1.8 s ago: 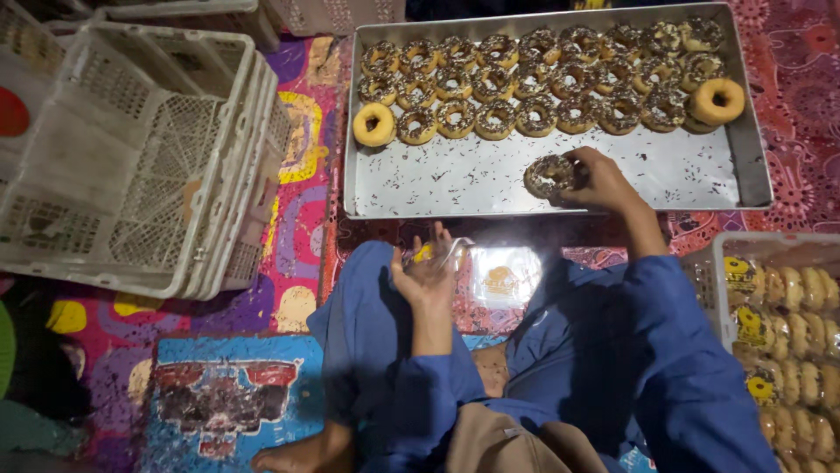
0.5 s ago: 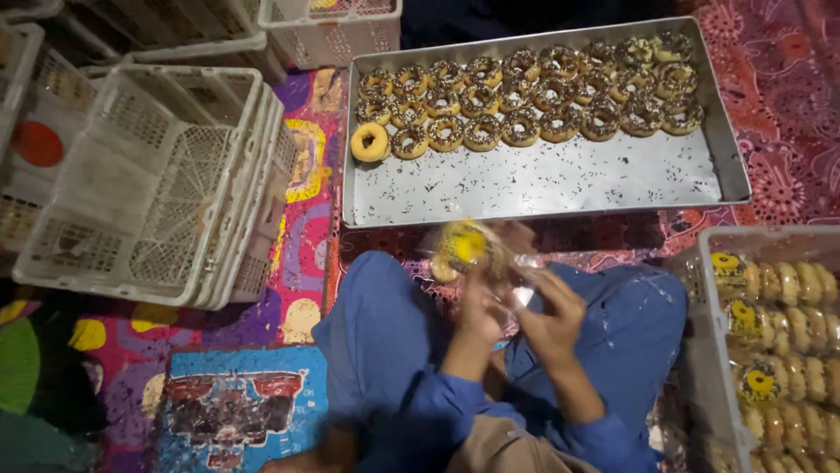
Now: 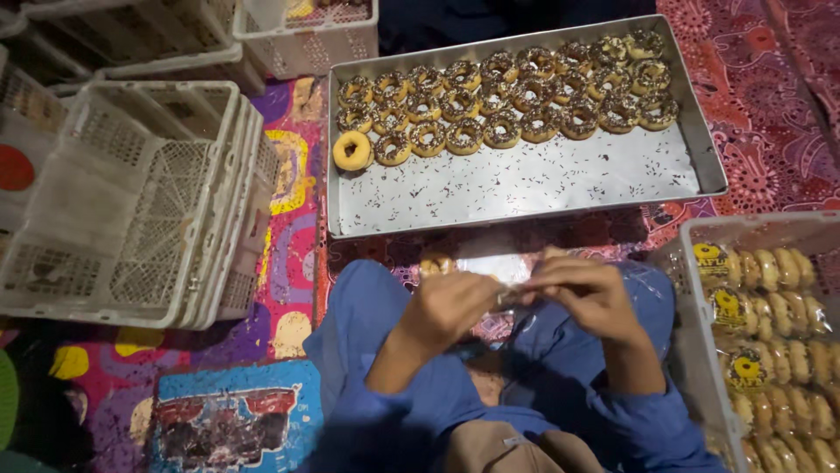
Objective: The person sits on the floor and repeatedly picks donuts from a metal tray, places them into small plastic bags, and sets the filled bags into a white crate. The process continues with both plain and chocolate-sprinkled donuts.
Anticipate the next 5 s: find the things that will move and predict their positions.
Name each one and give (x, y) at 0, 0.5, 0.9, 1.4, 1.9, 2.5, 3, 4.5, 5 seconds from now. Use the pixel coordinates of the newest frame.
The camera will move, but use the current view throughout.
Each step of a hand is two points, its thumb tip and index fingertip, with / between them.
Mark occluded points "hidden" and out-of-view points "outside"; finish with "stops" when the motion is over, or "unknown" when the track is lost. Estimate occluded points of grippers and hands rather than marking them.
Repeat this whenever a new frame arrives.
chocolate-sprinkled donut: (504, 294) (461, 275) (420, 302) (425, 318) (571, 311) (777, 450) (756, 412) stops
donut in a clear wrapper: (436, 267) (436, 267) (436, 267) (436, 267) (508, 294) (764, 448) hidden hidden hidden
clear bag with yellow logo: (507, 290) (463, 275) (419, 296) (425, 318) (572, 312) (784, 449) (759, 413) stops
clear bag with yellow logo: hidden hidden hidden hidden hidden hidden (491, 293) (480, 289) (441, 247)
left hand: (499, 301)/(498, 285) (449, 296)/(446, 273) (404, 247)/(402, 254) (407, 316)/(402, 318) (503, 283)/(508, 278) (610, 327)/(628, 325) (390, 321)/(397, 317) (463, 302)/(453, 293) (407, 261)/(420, 251)
right hand: (535, 298)/(522, 286) (479, 315)/(478, 302) (471, 284)/(461, 253) (451, 332)/(452, 311) (560, 322)/(571, 294) (721, 450)/(791, 448) (528, 305)/(525, 285) (483, 262)/(484, 259) (447, 300)/(446, 251)

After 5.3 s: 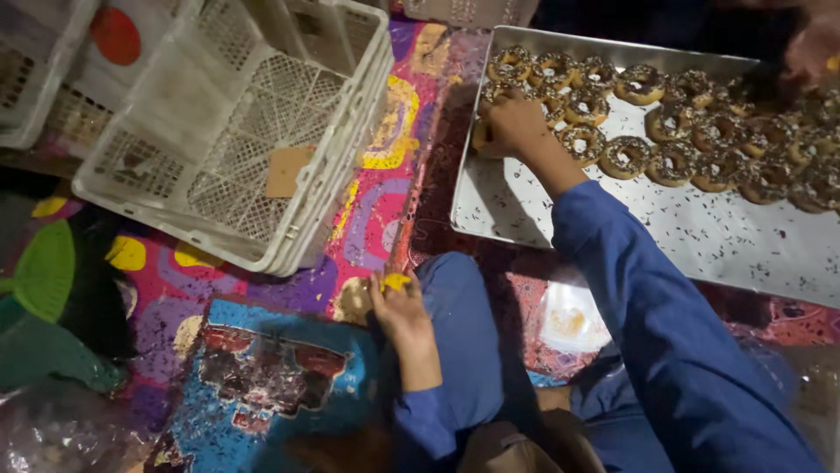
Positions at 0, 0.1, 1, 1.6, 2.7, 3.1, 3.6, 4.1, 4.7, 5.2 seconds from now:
plain-side-up donut: (486, 133) (492, 129) (604, 308) (654, 372) (512, 286) (514, 287) (518, 289) stops
chocolate-sprinkled donut: (535, 146) (535, 146) (535, 146) (535, 146) (535, 146) (535, 146) (535, 146) (542, 174) (548, 291) (619, 318)
clear bag with yellow logo: (398, 282) (398, 277) (585, 296) (628, 355) (509, 286) (512, 287) (517, 288) stops
clear bag with yellow logo: hidden hidden hidden hidden (551, 317) (562, 316) (498, 278) (406, 275) (535, 279) (611, 314)
left hand: (368, 279)/(378, 269) (374, 274)/(385, 263) (565, 280)/(556, 248) (663, 398)/(671, 392) (502, 267)/(496, 270) (563, 302)/(538, 269) (469, 263)/(480, 255) (379, 272)/(401, 258) (524, 278)/(527, 237) (561, 288)/(577, 264)
right hand: (484, 146)/(486, 109) (485, 156)/(498, 105) (605, 335)/(641, 282) (650, 385)/(665, 378) (561, 290)/(569, 290) (579, 300)/(574, 297) (527, 325)/(517, 301) (543, 197)/(561, 161) (574, 328)/(593, 296) (626, 345)/(637, 334)

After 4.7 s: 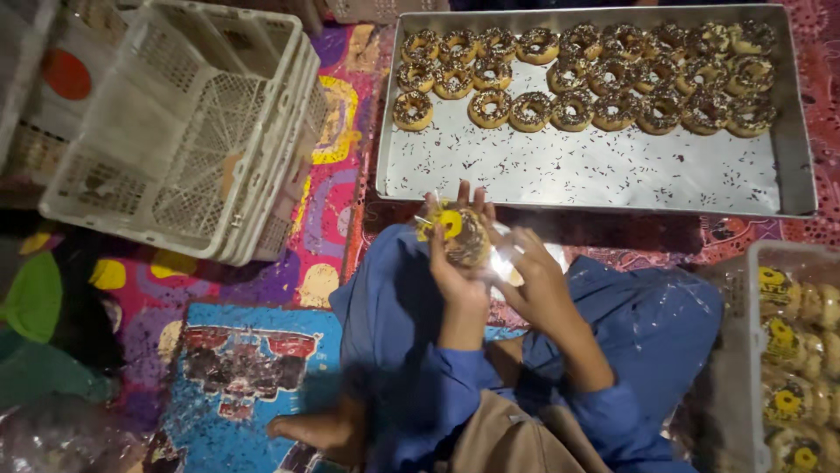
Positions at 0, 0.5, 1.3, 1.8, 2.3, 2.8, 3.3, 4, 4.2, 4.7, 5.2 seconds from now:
plain-side-up donut: (464, 251) (464, 251) (464, 251) (464, 251) (468, 261) (628, 350) outside hidden hidden hidden hidden
chocolate-sprinkled donut: (463, 238) (520, 248) (534, 287) (442, 269) (542, 274) (663, 383) outside outside outside outside hidden
clear bag with yellow logo: (464, 251) (464, 251) (464, 251) (464, 251) (468, 261) (628, 350) outside hidden hidden hidden hidden
clear bag with yellow logo: (454, 230) (518, 247) (529, 285) (442, 270) (542, 274) (658, 384) outside outside outside outside hidden
clear bag with yellow logo: hidden hidden hidden hidden hidden (524, 281) (524, 281) (524, 281) (517, 277) (567, 295) (382, 242)
left hand: (444, 231)/(448, 197) (484, 237)/(500, 216) (510, 297)/(509, 285) (427, 261)/(424, 268) (484, 269)/(479, 238) (623, 351)/(641, 361) (601, 318)/(622, 337) (351, 301)/(368, 298) (387, 293)/(401, 290) (578, 297)/(575, 285) (350, 232)/(361, 222)
right hand: (494, 269)/(502, 235) (530, 271)/(535, 258) (582, 266)/(582, 253) (466, 270)/(462, 275) (538, 289)/(546, 268) (631, 391)/(711, 348) outside (717, 363)/(737, 357) (534, 269)/(532, 254) (572, 310)/(565, 289) (528, 139)/(528, 77)

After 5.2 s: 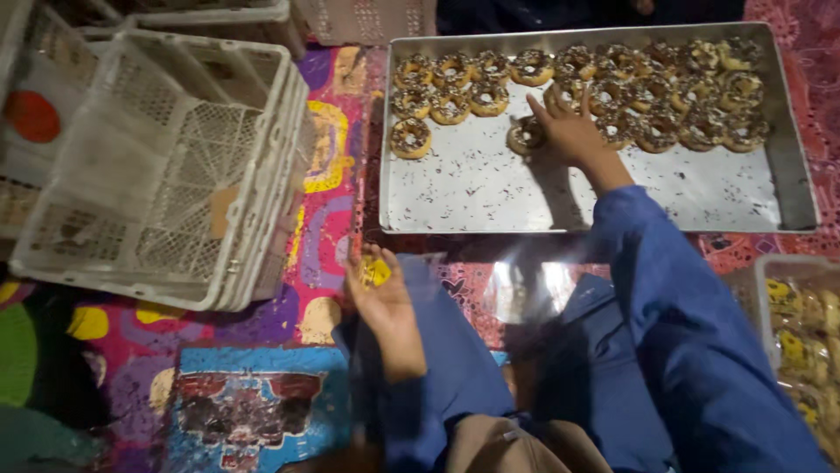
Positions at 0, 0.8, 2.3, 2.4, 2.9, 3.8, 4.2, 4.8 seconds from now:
chocolate-sprinkled donut: (528, 135) (464, 260) (503, 354) (490, 343) (435, 323) (469, 263) stops
chocolate-sprinkled donut: (570, 135) (570, 135) (570, 135) (570, 135) (570, 135) (570, 135) (551, 139) (523, 264)
clear bag with yellow logo: (381, 272) (447, 253) (502, 349) (489, 338) (435, 323) (469, 263) stops
clear bag with yellow logo: hidden hidden (533, 301) (533, 301) (525, 297) (626, 259) (404, 258) (507, 258)
left hand: (347, 265)/(357, 253) (443, 251)/(455, 220) (487, 308)/(486, 300) (472, 279)/(469, 277) (412, 312)/(407, 322) (560, 304)/(543, 270) (374, 252)/(391, 245) (455, 241)/(478, 226)
right hand: (523, 158)/(521, 97) (487, 290)/(525, 217) (634, 278)/(633, 246) (571, 300)/(563, 261) (497, 296)/(500, 291) (555, 320)/(564, 285) (546, 160)/(569, 125) (528, 290)/(547, 256)

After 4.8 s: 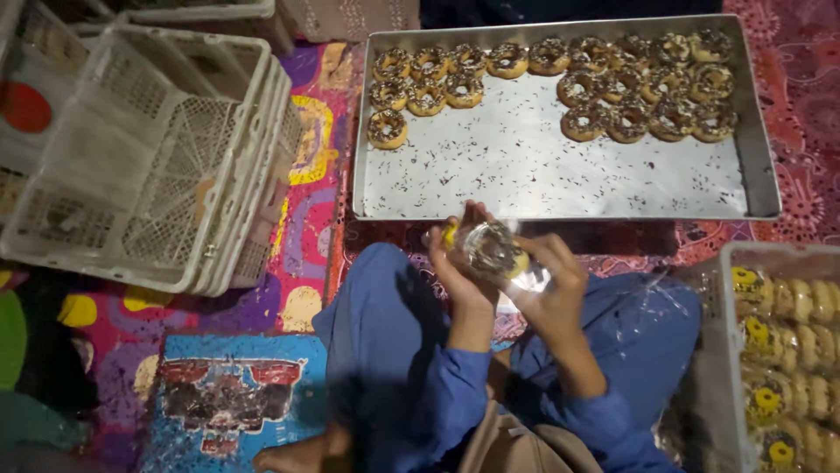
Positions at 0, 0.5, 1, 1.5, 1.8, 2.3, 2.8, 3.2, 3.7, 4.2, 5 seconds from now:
chocolate-sprinkled donut: (446, 252) (446, 252) (446, 252) (446, 252) (446, 252) (446, 252) (446, 252) (455, 263) (622, 346) (786, 297) hidden
chocolate-sprinkled donut: (492, 250) (456, 281) (443, 247) (563, 337) (550, 284) (447, 319) (442, 313) (512, 276) (636, 360) (798, 292) (805, 295)
clear bag with yellow logo: (446, 252) (446, 252) (446, 252) (446, 252) (446, 252) (446, 252) (446, 252) (455, 263) (622, 346) (786, 297) hidden
clear bag with yellow logo: (470, 240) (432, 272) (440, 247) (563, 330) (549, 284) (447, 315) (442, 314) (512, 276) (635, 359) (798, 292) (806, 291)
left hand: (431, 229)/(453, 214) (420, 274)/(449, 222) (445, 248)/(457, 220) (530, 285)/(516, 277) (524, 306)/(521, 293) (431, 266)/(431, 267) (423, 302)/(416, 302) (470, 278)/(467, 254) (570, 327)/(592, 325) (497, 297)/(513, 300) (454, 304)/(455, 293)
right hand: (495, 274)/(512, 240) (465, 308)/(486, 259) (493, 288)/(491, 250) (563, 289)/(553, 274) (535, 312)/(538, 291) (520, 299)/(516, 264) (462, 333)/(460, 309) (508, 297)/(508, 267) (597, 374)/(643, 306) (754, 283)/(816, 283) (474, 255)/(483, 248)

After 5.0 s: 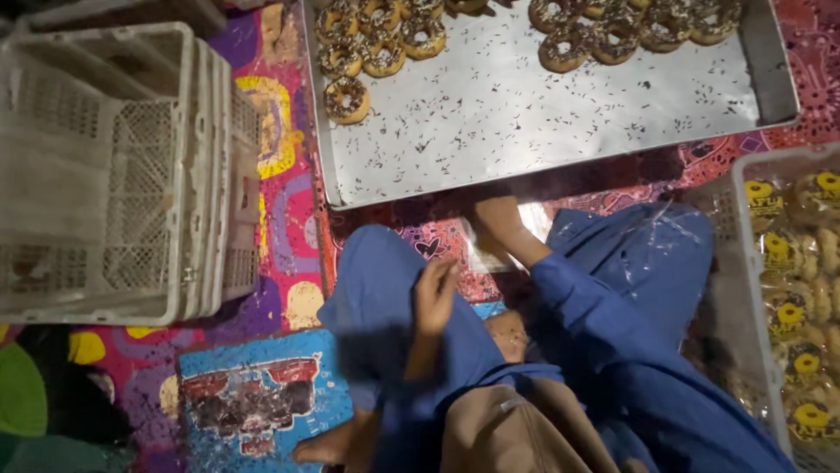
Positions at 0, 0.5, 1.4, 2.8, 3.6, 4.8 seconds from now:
chocolate-sprinkled donut: (346, 100) (346, 100) (346, 99) (462, 240) (531, 290) (464, 225)
clear bag with yellow logo: (500, 239) (498, 235) (356, 265) (454, 235) (528, 285) (464, 225)
left hand: (457, 268)/(456, 256) (497, 229)/(473, 221) (333, 272)/(339, 256) (451, 238)/(452, 193) (517, 317)/(512, 306) (469, 204)/(446, 193)
right hand: (469, 211)/(477, 202) (492, 241)/(488, 236) (358, 124)/(370, 64) (505, 253)/(512, 232) (546, 274)/(547, 261) (490, 219)/(492, 218)

